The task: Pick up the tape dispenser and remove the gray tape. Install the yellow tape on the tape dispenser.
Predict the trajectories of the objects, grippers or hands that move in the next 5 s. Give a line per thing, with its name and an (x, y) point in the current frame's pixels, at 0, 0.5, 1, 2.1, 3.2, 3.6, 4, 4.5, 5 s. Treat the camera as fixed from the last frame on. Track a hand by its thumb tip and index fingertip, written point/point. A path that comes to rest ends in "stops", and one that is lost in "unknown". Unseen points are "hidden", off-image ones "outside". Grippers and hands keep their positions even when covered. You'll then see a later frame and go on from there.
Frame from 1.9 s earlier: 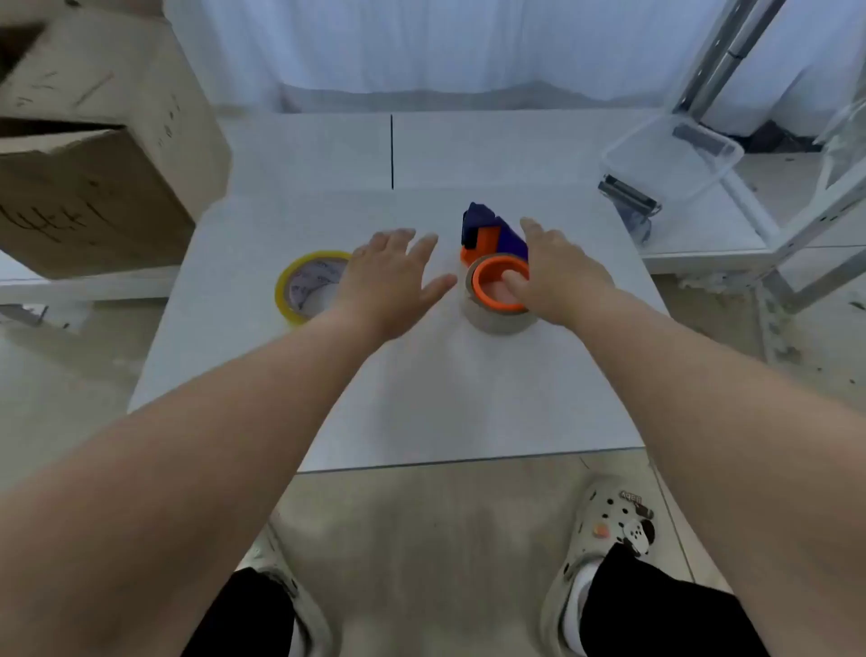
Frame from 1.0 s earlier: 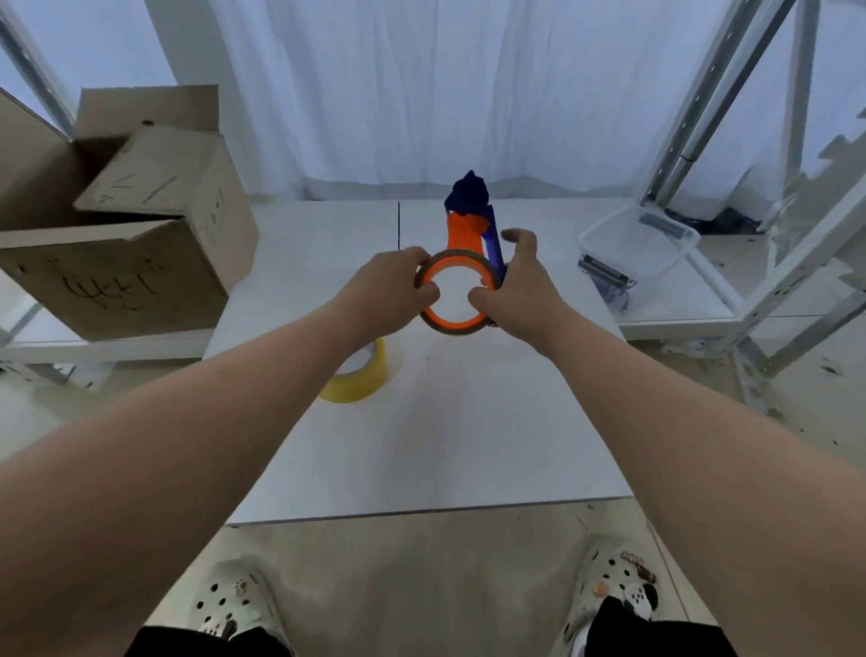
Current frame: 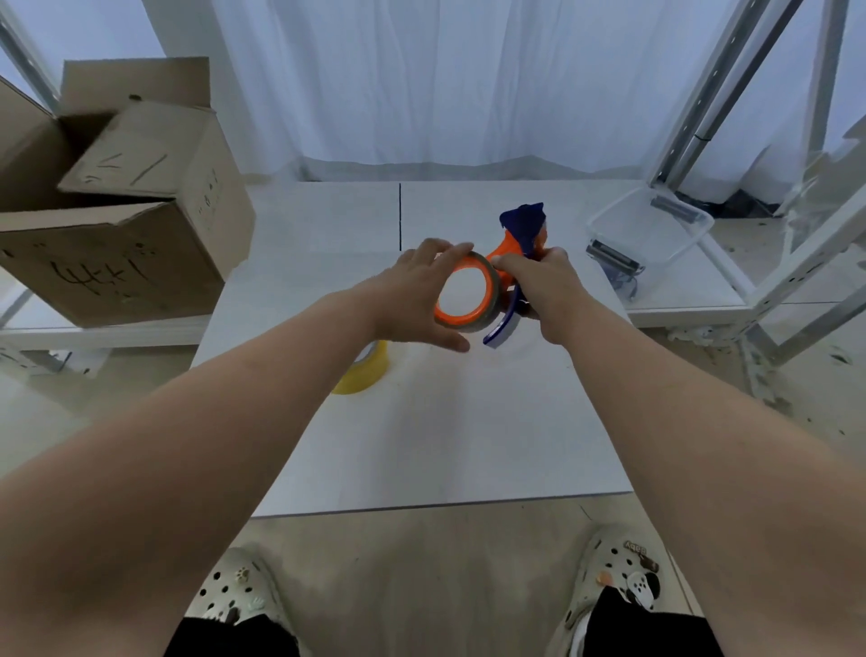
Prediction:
orange and blue tape dispenser: (509, 263) (502, 251) (519, 266) (511, 295) (447, 273) (461, 246) (487, 210) (474, 230) (459, 228)
gray tape roll: (465, 293) (457, 269) (459, 238) (454, 281) (430, 295) stops
yellow tape roll: (359, 367) (359, 367) (359, 367) (359, 367) (338, 350) (354, 308) (384, 300) (379, 307) (385, 298)
left hand: (468, 344)/(468, 242) (459, 318)/(450, 222) (472, 284)/(444, 193) (463, 296)/(433, 246) (343, 334)/(313, 352) (339, 278)/(326, 269) (408, 264)/(402, 239) (400, 262)/(388, 239) (405, 243)/(395, 217)
right hand: (491, 264)/(514, 256) (472, 241)/(512, 231) (507, 236)/(545, 245) (513, 263)/(519, 265) (411, 282)/(442, 268) (430, 249)/(467, 228) (454, 221)/(491, 193) (443, 242)/(482, 206) (436, 230)/(474, 206)

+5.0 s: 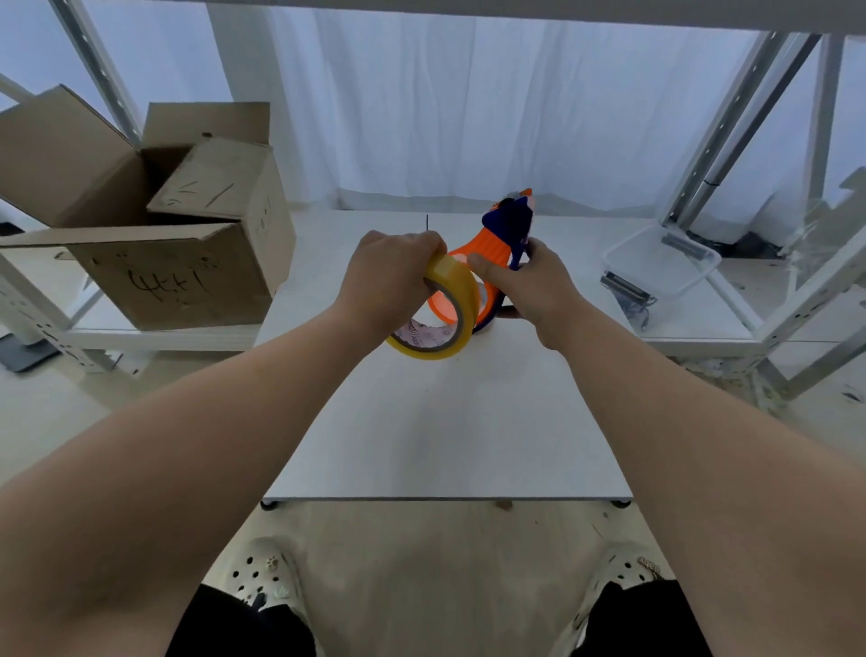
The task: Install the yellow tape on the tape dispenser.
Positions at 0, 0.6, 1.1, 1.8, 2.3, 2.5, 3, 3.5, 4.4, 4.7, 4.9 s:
orange and blue tape dispenser: (491, 253) (483, 250) (517, 256) (503, 242) (498, 242) (495, 243) (500, 224) (502, 216) (489, 259) (480, 249) (481, 245)
yellow tape roll: (433, 306) (412, 303) (444, 295) (433, 273) (437, 267) (435, 265) (438, 242) (441, 242) (451, 295) (441, 293) (439, 291)
left hand: (448, 263)/(439, 242) (428, 253)/(416, 236) (443, 225)/(425, 274) (413, 196)/(438, 237) (412, 195)/(436, 242) (408, 197)/(430, 240) (394, 181)/(421, 221) (397, 170)/(409, 202) (438, 244)/(443, 255) (446, 239)/(442, 262) (433, 242)/(436, 259)
right hand: (473, 254)/(504, 235) (465, 286)/(493, 245) (495, 269)/(513, 271) (489, 259)/(500, 259) (500, 230)/(508, 243) (497, 231)/(506, 244) (499, 211)/(507, 227) (500, 209)/(501, 221) (466, 295)/(479, 241) (460, 288)/(468, 236) (464, 264)/(467, 239)

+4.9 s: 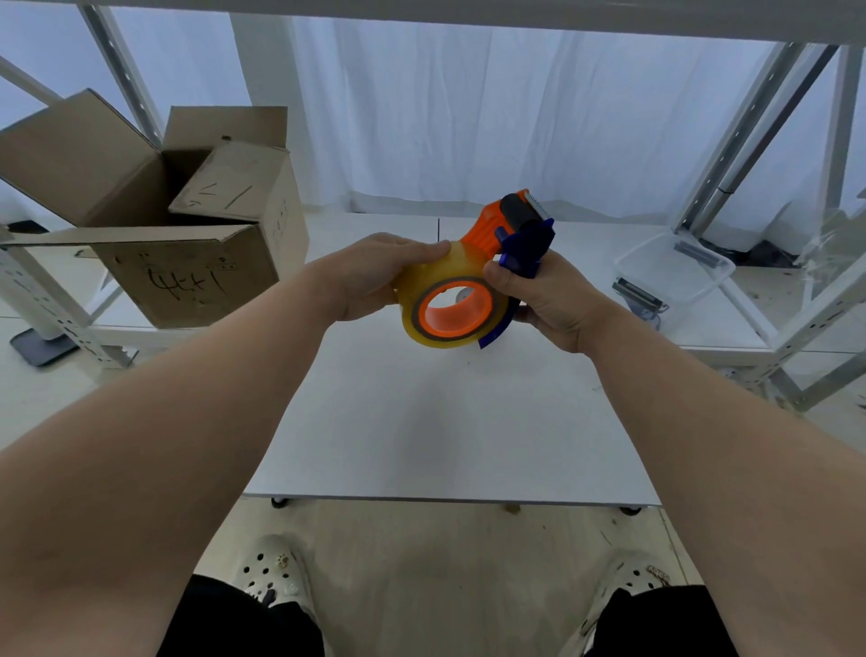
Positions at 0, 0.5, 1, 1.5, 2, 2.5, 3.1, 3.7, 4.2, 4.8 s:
orange and blue tape dispenser: (497, 251) (529, 229) (502, 252) (519, 239) (502, 248) (533, 229) (509, 232) (537, 226) (517, 232) (513, 232)
yellow tape roll: (453, 295) (470, 263) (463, 299) (464, 269) (467, 291) (481, 254) (475, 274) (481, 257) (477, 269) (476, 279)
left hand: (450, 247)/(452, 264) (453, 202)/(462, 218) (476, 277)/(486, 251) (459, 225)/(460, 214) (470, 259)/(478, 233) (452, 227)/(458, 203) (471, 245)/(482, 212) (459, 218)/(459, 205) (467, 238)/(470, 204) (476, 241)/(470, 219)
right hand: (480, 268)/(483, 244) (522, 234)/(506, 228) (483, 264)/(500, 243) (497, 248)/(511, 228) (480, 268)/(513, 235) (499, 244)/(533, 212) (483, 251)/(523, 210) (508, 243)/(529, 219) (489, 247)/(531, 210) (486, 246)/(528, 211)

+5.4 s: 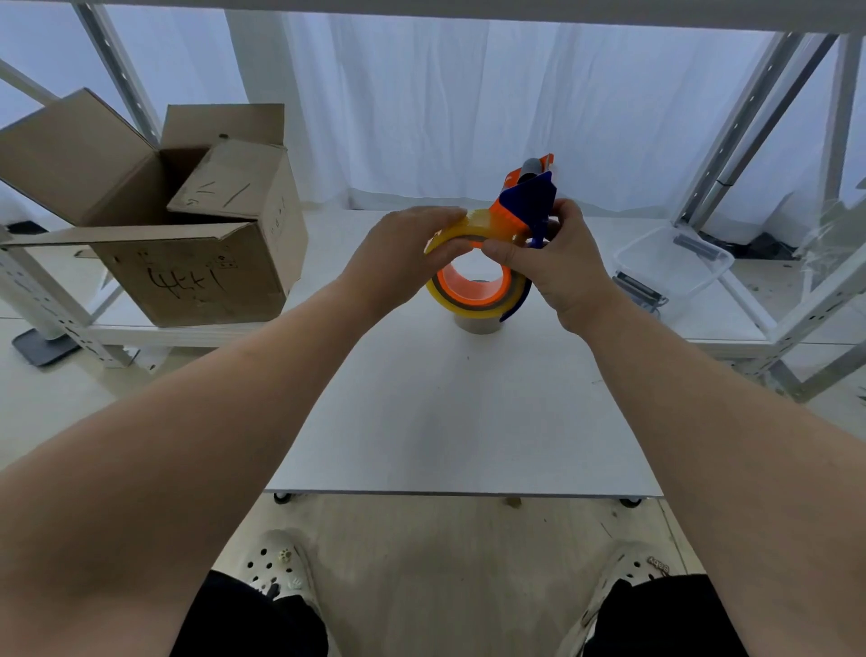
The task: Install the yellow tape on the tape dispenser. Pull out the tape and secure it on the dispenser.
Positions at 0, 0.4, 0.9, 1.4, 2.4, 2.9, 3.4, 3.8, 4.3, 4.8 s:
orange and blue tape dispenser: (511, 225) (506, 240) (475, 288) (472, 300) (473, 295) (466, 304) (462, 312) (459, 315) (455, 316) (449, 318)
yellow tape roll: (474, 265) (460, 274) (449, 266) (455, 270) (455, 269) (448, 275) (445, 284) (443, 287) stops
left hand: (470, 236)/(463, 202) (480, 239)/(455, 237) (471, 275)/(462, 233) (482, 270)/(463, 221) (481, 281)/(468, 226) (475, 282)/(464, 232) (471, 291)/(461, 240) (471, 296)/(461, 246) (468, 300)/(458, 247) (464, 304)/(457, 251)
right hand: (486, 240)/(529, 201) (479, 257)/(502, 222) (459, 259)/(471, 245) (479, 243)/(482, 240) (479, 252)/(480, 245) (474, 265)/(474, 268) (488, 272)/(475, 268) (472, 275)/(470, 280) (467, 287)/(465, 285) (463, 288)/(462, 288)

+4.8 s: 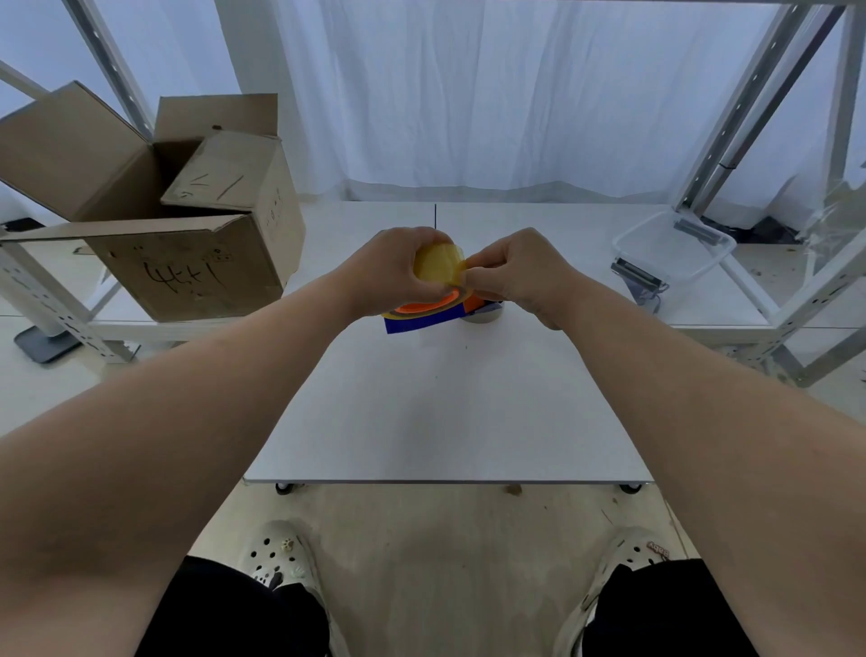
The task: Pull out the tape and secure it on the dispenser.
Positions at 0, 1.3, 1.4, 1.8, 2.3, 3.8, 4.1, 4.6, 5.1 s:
orange and blue tape dispenser: (444, 306) (449, 305) (450, 305) (446, 302) (446, 302) (436, 305) (472, 305) (484, 308) (466, 322)
left hand: (459, 292)/(451, 238) (449, 289)/(449, 235) (449, 290)/(449, 236) (449, 288)/(447, 233) (450, 284)/(449, 228) (460, 285)/(454, 234) (462, 278)/(456, 230) (468, 246)/(445, 216) (429, 191)/(433, 229)
right hand: (457, 275)/(457, 276) (447, 269)/(445, 252) (443, 270)/(446, 253) (437, 274)/(447, 244) (441, 270)/(449, 241) (453, 276)/(480, 274) (479, 233)/(470, 231) (471, 219)/(444, 208) (427, 285)/(430, 231)

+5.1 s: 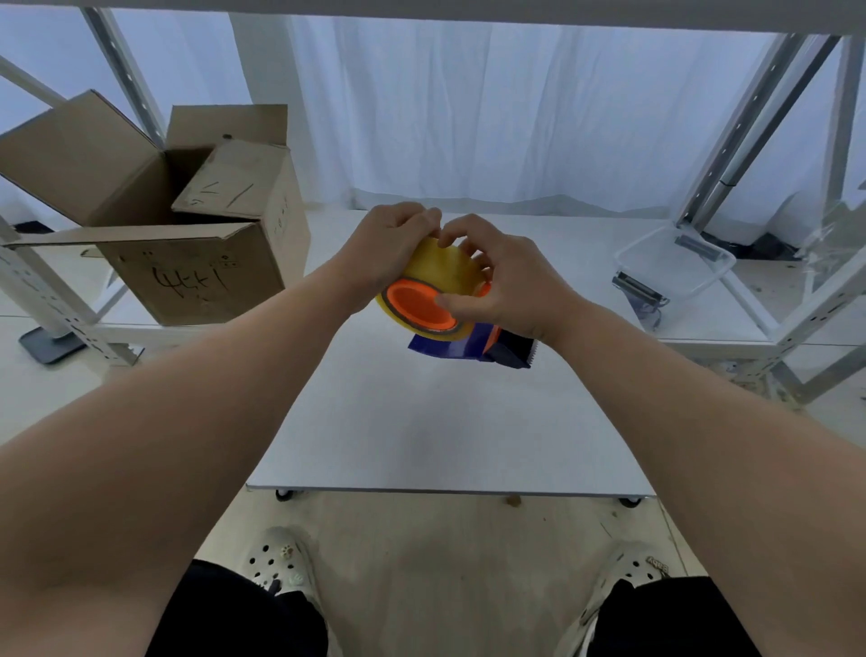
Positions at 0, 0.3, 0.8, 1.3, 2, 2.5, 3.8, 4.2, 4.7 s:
orange and blue tape dispenser: (471, 335) (475, 336) (469, 340) (468, 339) (467, 343) (469, 352) (470, 348) (478, 344) (466, 343)
yellow tape roll: (433, 286) (435, 290) (433, 295) (432, 294) (429, 298) (429, 309) (429, 304) (441, 300) (430, 293)
left hand: (437, 207)/(440, 242) (441, 218)/(446, 243) (425, 233)/(432, 260) (421, 232)/(430, 255) (425, 234)/(426, 262) (426, 241)/(429, 270) (424, 238)/(418, 264) (436, 232)/(445, 258) (409, 223)/(430, 251)
right hand: (434, 298)/(437, 245) (435, 298)/(456, 262) (425, 304)/(432, 248) (428, 304)/(450, 275) (427, 309)/(455, 283) (423, 313)/(443, 276) (428, 308)/(472, 292) (440, 293)/(470, 266) (428, 284)/(448, 256)

